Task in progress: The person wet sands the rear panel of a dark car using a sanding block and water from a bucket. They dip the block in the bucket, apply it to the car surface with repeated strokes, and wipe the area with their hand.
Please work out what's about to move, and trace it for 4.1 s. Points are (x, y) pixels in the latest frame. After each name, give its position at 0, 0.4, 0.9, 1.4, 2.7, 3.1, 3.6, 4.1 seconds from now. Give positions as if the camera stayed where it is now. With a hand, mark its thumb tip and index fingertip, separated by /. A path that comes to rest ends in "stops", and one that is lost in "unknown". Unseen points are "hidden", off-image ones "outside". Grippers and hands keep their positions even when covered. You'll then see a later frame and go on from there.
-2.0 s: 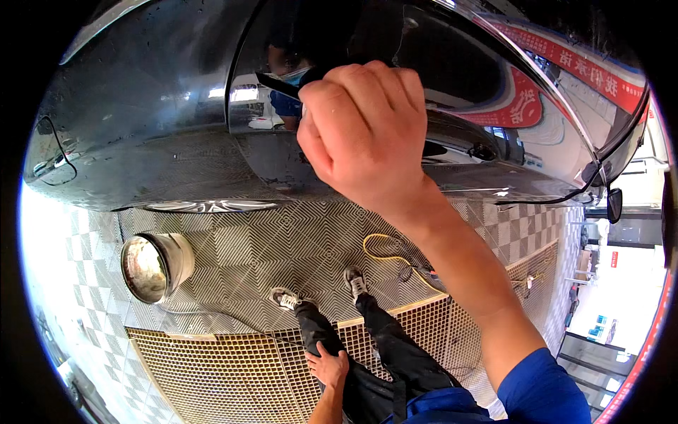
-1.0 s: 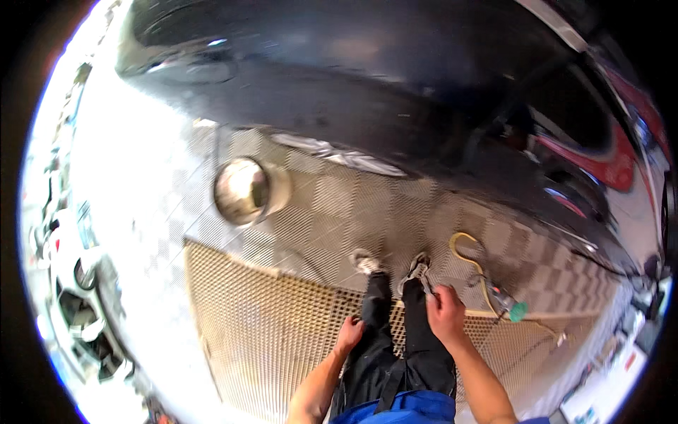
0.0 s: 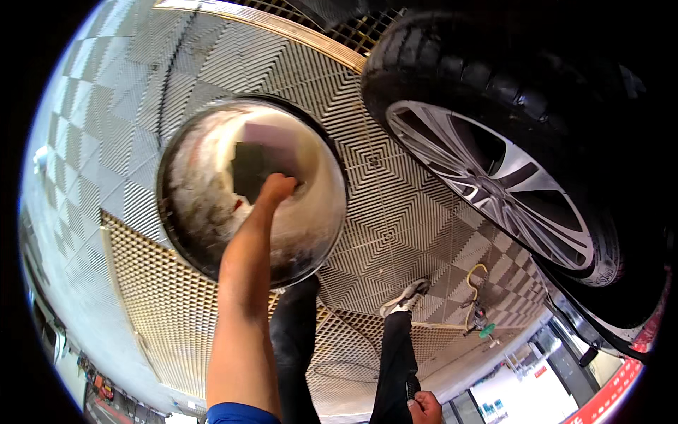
thin black scraper blade: (410, 390) (403, 397) (458, 399) (450, 394) hidden hidden hidden hidden
left hand: (292, 181)/(288, 186) (290, 181)/(273, 205) unknown
right hand: (410, 403)/(412, 398) (403, 407)/(407, 403) (455, 408)/(451, 405) (442, 401)/(443, 403) unknown

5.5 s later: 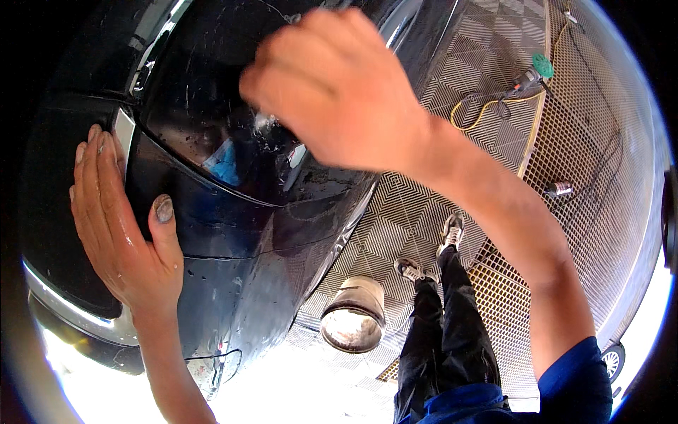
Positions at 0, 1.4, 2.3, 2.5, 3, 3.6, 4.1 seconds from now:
thin black scraper blade: hidden hidden hidden hidden (464, 224) (251, 79) hidden
left hand: (157, 190)/(117, 133) (159, 197)/(113, 137) (320, 120)/(274, 37) (336, 160)/(293, 90) (356, 126)/(315, 41) (255, 222)/(185, 168) (258, 231)/(182, 172)
right hand: (278, 119)/(271, 103) (280, 102)/(285, 89) (426, 275)/(427, 270) (442, 268)/(443, 263) (448, 214)/(450, 213) (299, 60)/(289, 44) (300, 76)/(294, 60)

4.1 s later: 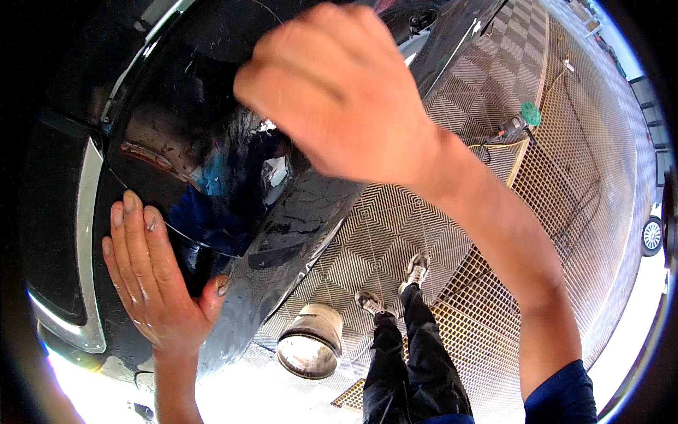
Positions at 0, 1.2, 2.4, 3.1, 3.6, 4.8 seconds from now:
right hand: (275, 126)/(269, 111) (276, 107)/(279, 91) (265, 161)/(264, 151) (262, 185)/(259, 175) (268, 154)/(268, 142) (275, 179)/(267, 166)

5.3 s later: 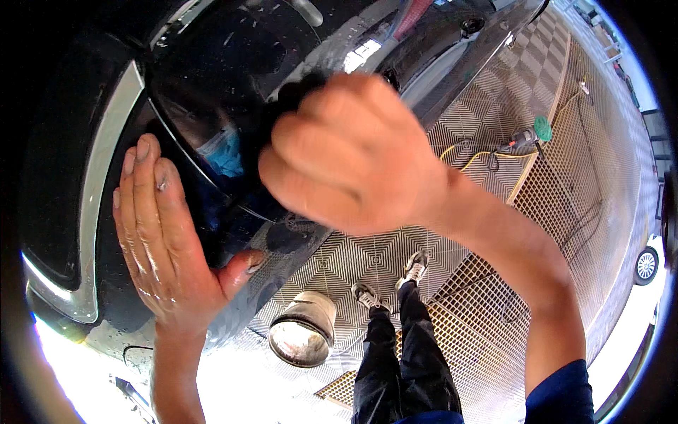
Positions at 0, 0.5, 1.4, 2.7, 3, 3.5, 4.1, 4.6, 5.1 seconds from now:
thin black scraper blade: (242, 198) hidden hidden (403, 346) (307, 379) (102, 362) hidden hidden hidden
left hand: (256, 250)/(168, 155) (260, 254)/(165, 154) (258, 253)/(167, 155) (353, 374)/(342, 353) (319, 392)/(323, 385) (106, 355)/(104, 354) (115, 362)/(114, 358) (315, 405)/(320, 400) (344, 366)/(353, 359)
right hand: (304, 167)/(300, 157) (299, 166)/(288, 148) (332, 136)/(332, 121) (401, 363)/(401, 358) (335, 391)/(324, 380) (460, 298)/(466, 298) (448, 335)/(445, 330) (371, 350)/(371, 339) (320, 321)/(322, 313)

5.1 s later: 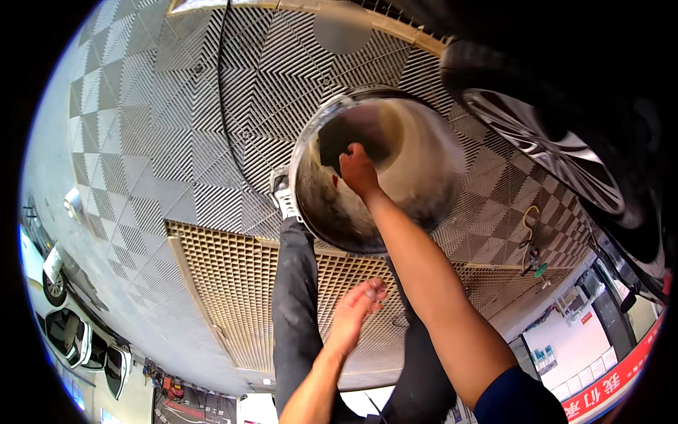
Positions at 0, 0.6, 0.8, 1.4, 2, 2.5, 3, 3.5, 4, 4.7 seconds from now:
dark gray sandpaper sanding block: (337, 143) (353, 146) (360, 135) (598, 275) hidden hidden hidden hidden hidden hidden
right hand: (342, 156)/(351, 148) (365, 145)/(372, 144) (356, 136)/(358, 134) (596, 284)/(588, 266) unknown

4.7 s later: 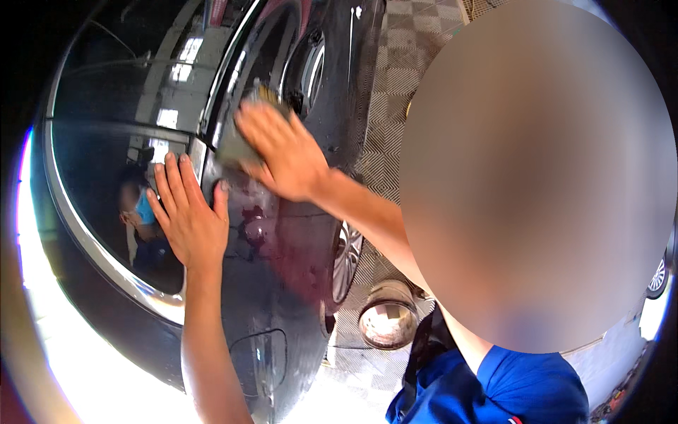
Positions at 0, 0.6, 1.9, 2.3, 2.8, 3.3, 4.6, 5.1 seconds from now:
dark gray sandpaper sanding block: (252, 129) (271, 146) (282, 154) (273, 110) (259, 167) (249, 163) (276, 168) (278, 107)
left hand: (216, 178)/(185, 149) (216, 178)/(184, 150) (216, 177)/(185, 148) (220, 178)/(187, 148) (215, 185)/(187, 154) (213, 192)/(189, 164) (213, 186)/(187, 159) (216, 191)/(190, 162)
right hand: (246, 173)/(245, 121) (263, 171)/(262, 127) (265, 183)/(264, 136) (260, 157)/(269, 108) (237, 191)/(236, 142) (237, 196)/(236, 147) (260, 200)/(258, 154) (251, 148)/(265, 99)

